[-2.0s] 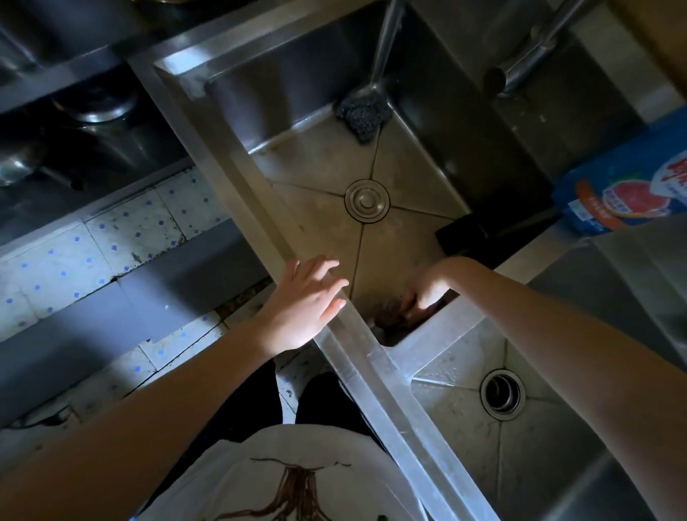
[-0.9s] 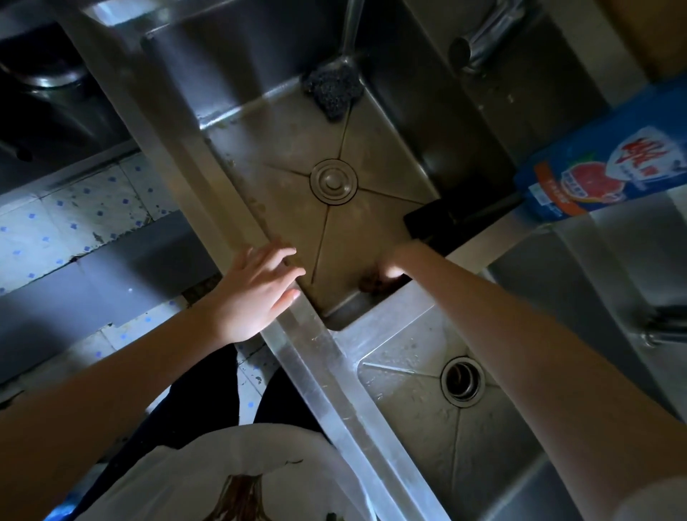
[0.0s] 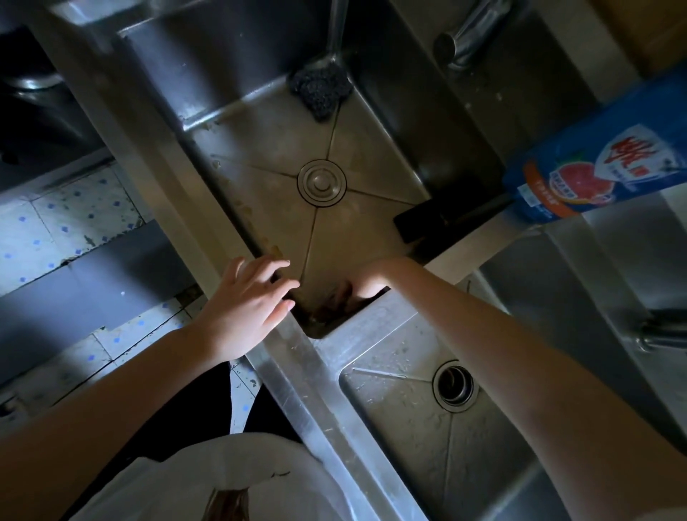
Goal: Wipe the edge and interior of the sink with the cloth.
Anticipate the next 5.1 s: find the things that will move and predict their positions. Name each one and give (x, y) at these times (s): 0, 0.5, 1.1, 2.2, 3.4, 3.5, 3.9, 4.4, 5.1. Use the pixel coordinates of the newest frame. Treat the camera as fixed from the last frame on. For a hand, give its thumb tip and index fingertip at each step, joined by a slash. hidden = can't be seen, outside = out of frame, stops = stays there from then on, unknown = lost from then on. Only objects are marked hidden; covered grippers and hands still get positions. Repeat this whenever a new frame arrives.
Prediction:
brown cleaning cloth: (333, 309) (433, 232) (339, 302) (270, 252) (196, 146) (201, 154) (274, 260) (229, 196) (284, 279)
left hand: (288, 300)/(286, 290) (277, 297)/(275, 289) (252, 284)/(257, 270) (177, 205)/(192, 192) (116, 78)/(141, 88) (112, 77)/(138, 90) (138, 103)/(166, 123) (150, 112)/(169, 128) (199, 168)/(212, 180)
right hand: (350, 308)/(347, 306) (428, 231)/(445, 224) (352, 293)/(355, 295) (273, 266)/(262, 254) (208, 162)/(189, 149) (209, 170)/(193, 157) (275, 276)/(269, 266) (237, 207)/(222, 197) (292, 286)/(285, 282)

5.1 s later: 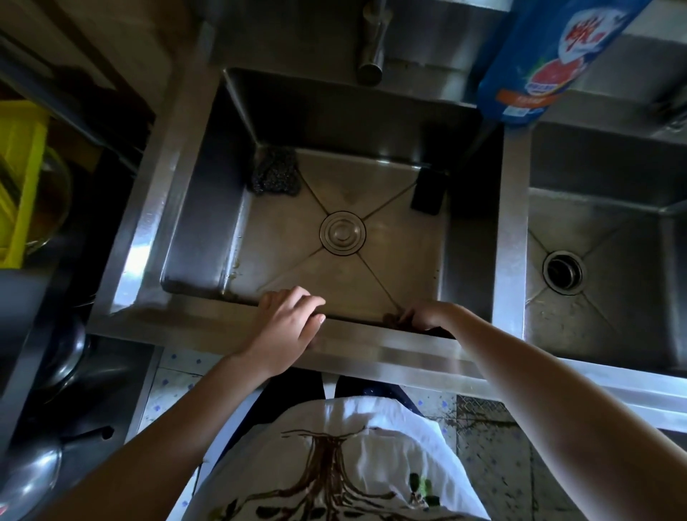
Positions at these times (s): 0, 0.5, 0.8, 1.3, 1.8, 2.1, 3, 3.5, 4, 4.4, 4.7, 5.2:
brown cleaning cloth: (400, 321) (306, 305) (387, 317) (274, 298) (358, 311) (284, 302) (252, 293) (204, 265) (219, 169) (214, 250) (214, 160) (217, 214)
left hand: (320, 313)/(318, 310) (258, 313)/(261, 308) (258, 315)/(264, 308) (233, 343)/(234, 299) (222, 335)/(228, 294) (193, 320)/(200, 285) (152, 267)/(156, 236) (157, 236)/(158, 206) (153, 192)/(155, 165) (162, 190)/(166, 163) (167, 180)/(170, 148) (169, 162)/(170, 135)
right hand: (413, 321)/(401, 323) (324, 308)/(303, 307) (394, 319)/(385, 319) (285, 302)/(269, 304) (369, 316)/(357, 314) (296, 306)/(274, 308) (266, 296)/(247, 304) (207, 263)/(195, 258) (218, 170)/(207, 158) (211, 258)/(206, 251) (213, 166)/(202, 158) (210, 227)/(208, 214)

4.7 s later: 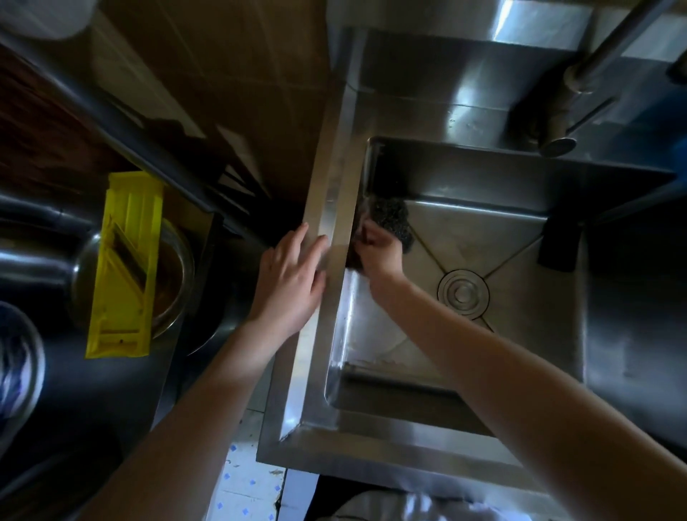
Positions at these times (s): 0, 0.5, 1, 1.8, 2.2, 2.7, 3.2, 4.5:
brown cleaning cloth: (360, 243) (352, 294) (361, 225) (349, 277) (413, 220) (568, 196) (445, 181) (582, 206)
left hand: (321, 274)/(323, 239) (322, 254)/(321, 222) (327, 247)/(328, 216) (355, 241)/(354, 204) (381, 202)/(382, 166) (415, 161)/(423, 127) (400, 157)/(420, 128) (401, 169)/(424, 130)
right hand: (357, 249)/(348, 241) (347, 310)/(342, 294) (358, 231)/(353, 222) (352, 290)/(345, 274) (422, 221)/(428, 205) (558, 191)/(576, 195) (431, 172)/(440, 174) (567, 194)/(574, 194)

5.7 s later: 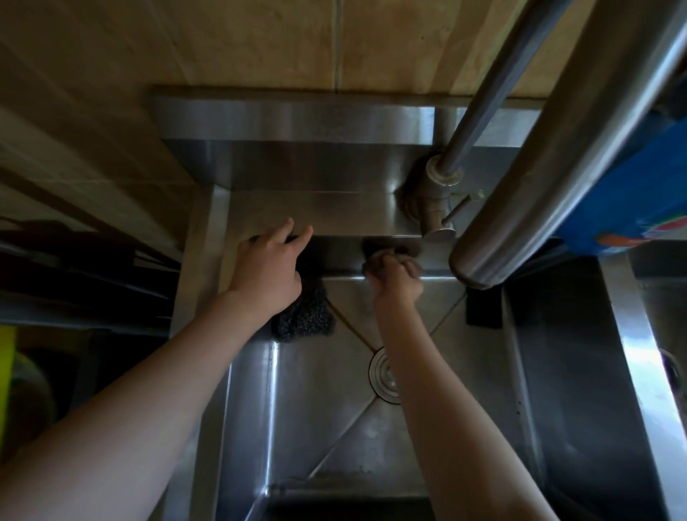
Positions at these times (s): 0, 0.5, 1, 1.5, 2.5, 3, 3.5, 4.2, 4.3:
brown cleaning cloth: (391, 262) (416, 286) (400, 294) (406, 301) (418, 296) (375, 318) (401, 293) (437, 320) (403, 328)
right hand: (385, 265)/(392, 258) (409, 293)/(420, 278) (381, 311)/(383, 297) (416, 332)/(398, 311) (408, 321)/(411, 290) (386, 355)/(362, 330) (382, 316)/(376, 294) (427, 349)/(421, 325) (400, 360)/(386, 338)

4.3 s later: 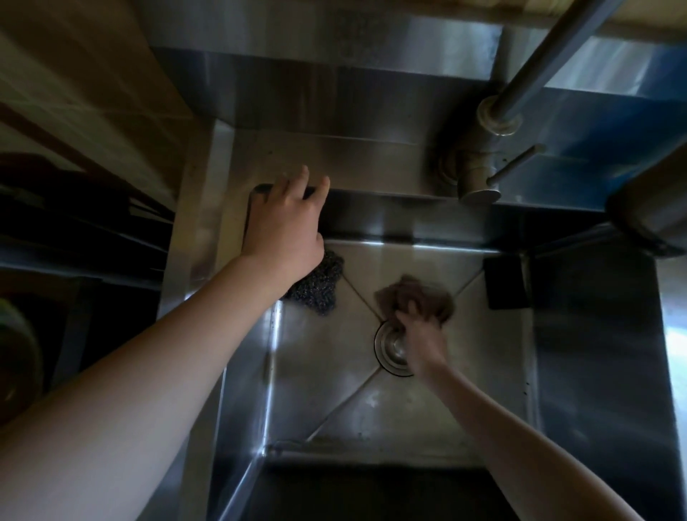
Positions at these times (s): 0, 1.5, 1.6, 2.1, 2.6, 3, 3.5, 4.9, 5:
brown cleaning cloth: (414, 300) (327, 348) (306, 377) (296, 334) (315, 420) (336, 332) (289, 408) (325, 399) (348, 414)
left hand: (313, 227)/(322, 171) (304, 237)/(316, 176) (287, 250)/(299, 192) (220, 374)/(223, 315) (224, 451)/(221, 388) (203, 474)/(203, 419) (198, 507)/(197, 453) outside outside
right hand: (409, 333)/(395, 309) (344, 371)/(315, 359) (320, 404)/(295, 395) (304, 348)/(289, 337) (355, 458)/(332, 450) (348, 351)/(333, 337) (307, 433)/(276, 424) (351, 421)/(320, 416) (376, 438)/(345, 431)

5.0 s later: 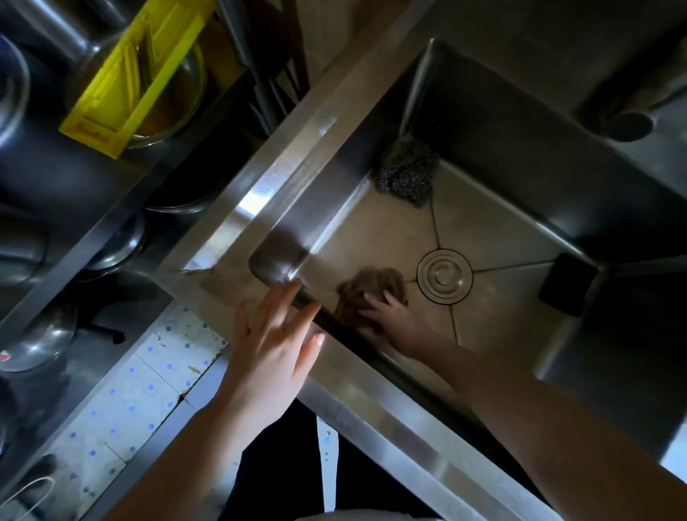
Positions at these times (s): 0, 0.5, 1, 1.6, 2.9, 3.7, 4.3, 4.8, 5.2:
brown cleaning cloth: (369, 295) (402, 329) (379, 313) (399, 327) (424, 344) (499, 384) (505, 388) (539, 337) (526, 351)
left hand: (316, 333)/(311, 313) (348, 367)/(339, 342) (338, 357)/(340, 350) (391, 406)/(382, 373) (392, 416)/(396, 395) (438, 424)/(426, 409) (482, 466)/(462, 439) (486, 475)/(465, 440) (482, 471)/(464, 436)
right hand: (380, 325)/(359, 307) (425, 354)/(390, 340) (404, 339)/(372, 328) (420, 359)/(388, 343) (443, 381)/(409, 361) (520, 417)/(507, 385) (512, 424)/(508, 401) (527, 369)/(530, 331) (525, 400)/(521, 372)

